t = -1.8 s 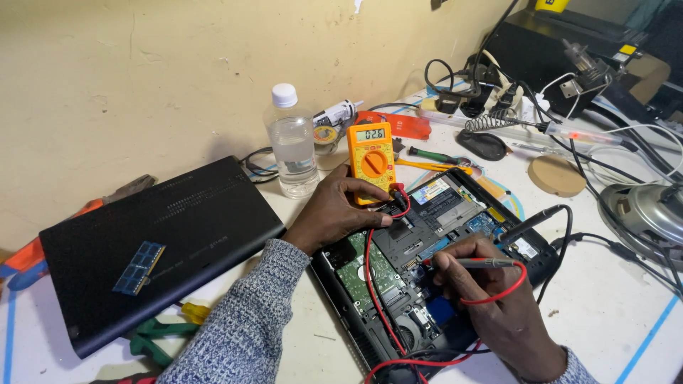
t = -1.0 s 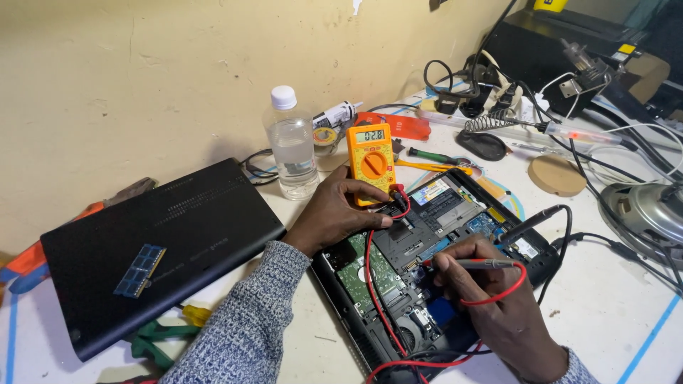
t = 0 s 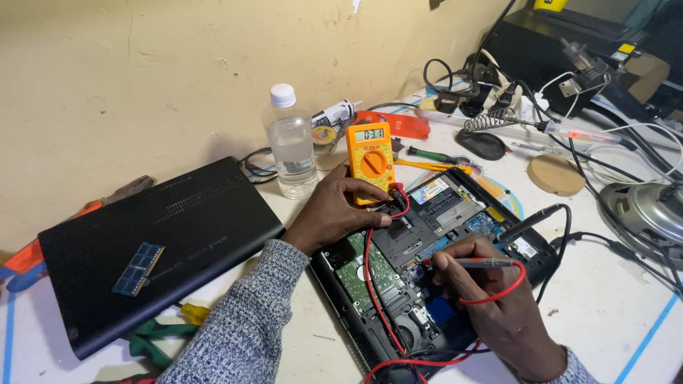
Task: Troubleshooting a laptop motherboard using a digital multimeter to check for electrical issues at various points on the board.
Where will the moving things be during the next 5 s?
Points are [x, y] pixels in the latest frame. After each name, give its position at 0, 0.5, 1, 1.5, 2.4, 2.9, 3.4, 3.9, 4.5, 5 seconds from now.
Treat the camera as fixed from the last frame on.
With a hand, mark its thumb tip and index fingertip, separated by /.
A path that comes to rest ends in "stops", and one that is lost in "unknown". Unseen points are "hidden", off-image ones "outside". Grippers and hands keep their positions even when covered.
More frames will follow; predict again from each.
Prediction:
red and grey multimeter probe: [470, 262] [469, 263] [469, 264] [468, 264] [466, 265] [499, 266] [529, 282] [499, 304] [487, 268] [481, 267]
right hand: [439, 259]/[435, 270] [438, 259]/[437, 270] [438, 259]/[436, 271] [436, 260]/[434, 272] [436, 260]/[435, 273] [470, 259]/[462, 263] [501, 273]/[493, 264] [466, 297]/[460, 281] [456, 264]/[453, 271] [452, 265]/[450, 275]

